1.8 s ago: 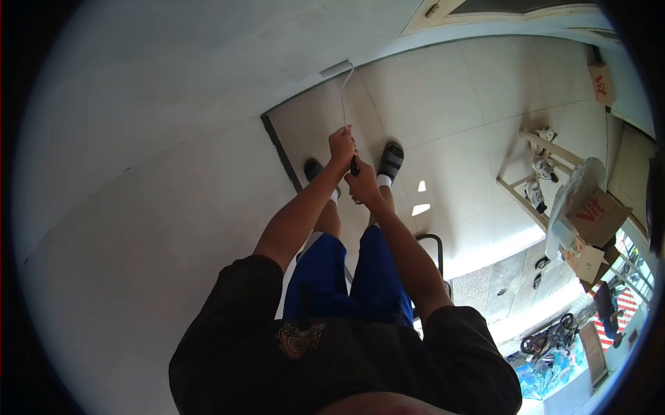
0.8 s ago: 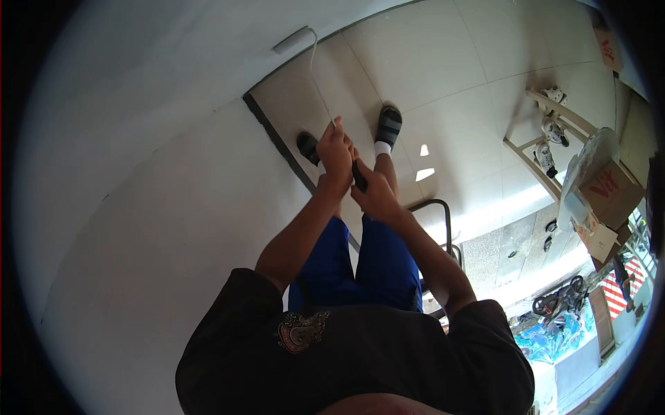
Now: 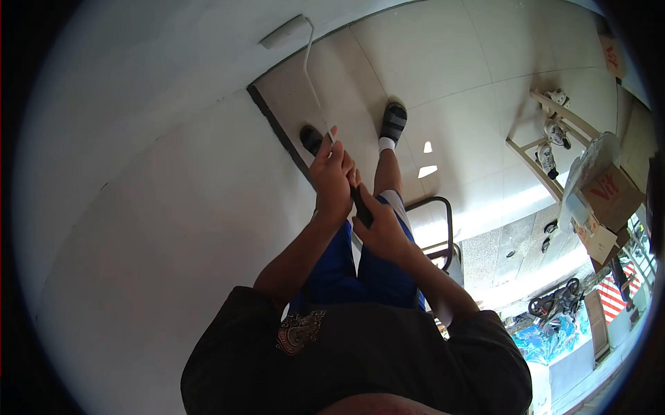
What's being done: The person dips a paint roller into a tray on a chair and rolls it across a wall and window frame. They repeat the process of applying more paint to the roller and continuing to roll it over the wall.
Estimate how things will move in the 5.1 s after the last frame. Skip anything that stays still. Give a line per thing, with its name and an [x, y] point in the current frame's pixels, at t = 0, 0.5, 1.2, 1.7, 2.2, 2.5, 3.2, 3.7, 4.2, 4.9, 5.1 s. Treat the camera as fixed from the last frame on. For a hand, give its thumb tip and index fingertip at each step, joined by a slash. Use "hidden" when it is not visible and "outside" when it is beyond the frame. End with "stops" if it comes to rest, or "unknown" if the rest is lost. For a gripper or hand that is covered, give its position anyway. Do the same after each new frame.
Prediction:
long-handled paint roller: [315, 95] [322, 71] [318, 72] [303, 95] [301, 99] [311, 82] [297, 100] [299, 109] [324, 70] [328, 70] [332, 70]
left hand: [339, 143]/[339, 128] [327, 87]/[332, 87] [324, 86]/[330, 89] [316, 127]/[325, 132] [322, 147]/[333, 150] [320, 101]/[329, 103] [309, 132]/[317, 129] [320, 153]/[327, 148] [327, 84]/[331, 83] [336, 83]/[339, 81] [342, 89]/[345, 86]
right hand: [356, 220]/[361, 184] [330, 133]/[337, 125] [326, 131]/[332, 123] [332, 191]/[337, 162] [339, 215]/[344, 182] [325, 150]/[327, 136] [320, 193]/[326, 165] [329, 219]/[337, 190] [326, 123]/[329, 115] [336, 129]/[337, 122] [341, 134]/[343, 129]

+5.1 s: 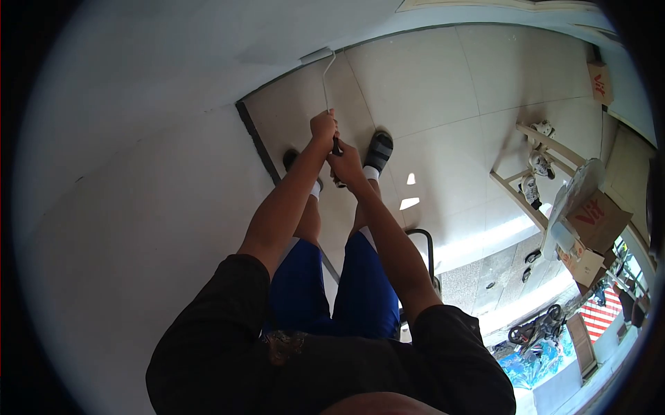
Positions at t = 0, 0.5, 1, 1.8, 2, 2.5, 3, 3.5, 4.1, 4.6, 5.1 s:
long-handled paint roller: [325, 91] [409, 171] [556, 220] [608, 281] [611, 292] [565, 339] [532, 368] [525, 372] [553, 358] [556, 354] [559, 354]
left hand: [332, 112]/[335, 110] [413, 232]/[410, 234] [514, 296]/[511, 292] [576, 317]/[569, 315] [592, 314]/[580, 313] [547, 352]/[542, 351] [517, 376]/[511, 375] [516, 373]/[511, 374] [545, 359]/[541, 360] [545, 356]/[544, 356] [537, 363]/[537, 362]
right hand: [328, 158]/[330, 153] [394, 276]/[394, 275] [458, 298]/[458, 289] [532, 311]/[537, 301] [557, 296]/[559, 288] [532, 326]/[534, 320] [505, 358]/[506, 354] [512, 359]/[513, 356] [541, 352]/[542, 349] [544, 349]/[543, 346] [533, 361]/[533, 358]

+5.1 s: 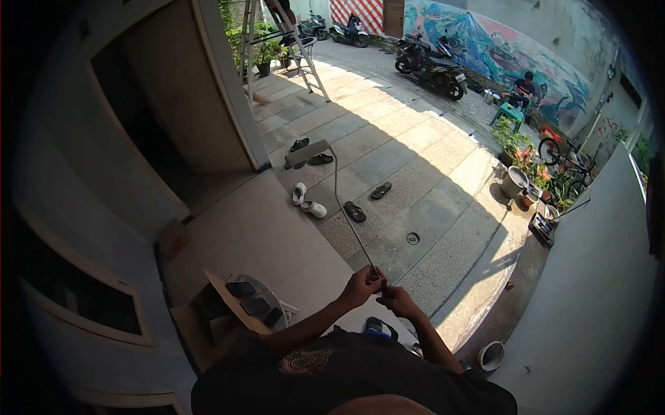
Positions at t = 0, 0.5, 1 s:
long-handled paint roller: [347, 219] [265, 250] [203, 304]
left hand: [380, 283]/[380, 278] [333, 276]/[332, 274] [264, 310]/[260, 301]
right hand: [378, 301]/[377, 295] [345, 292]/[340, 288] [288, 315]/[283, 314]

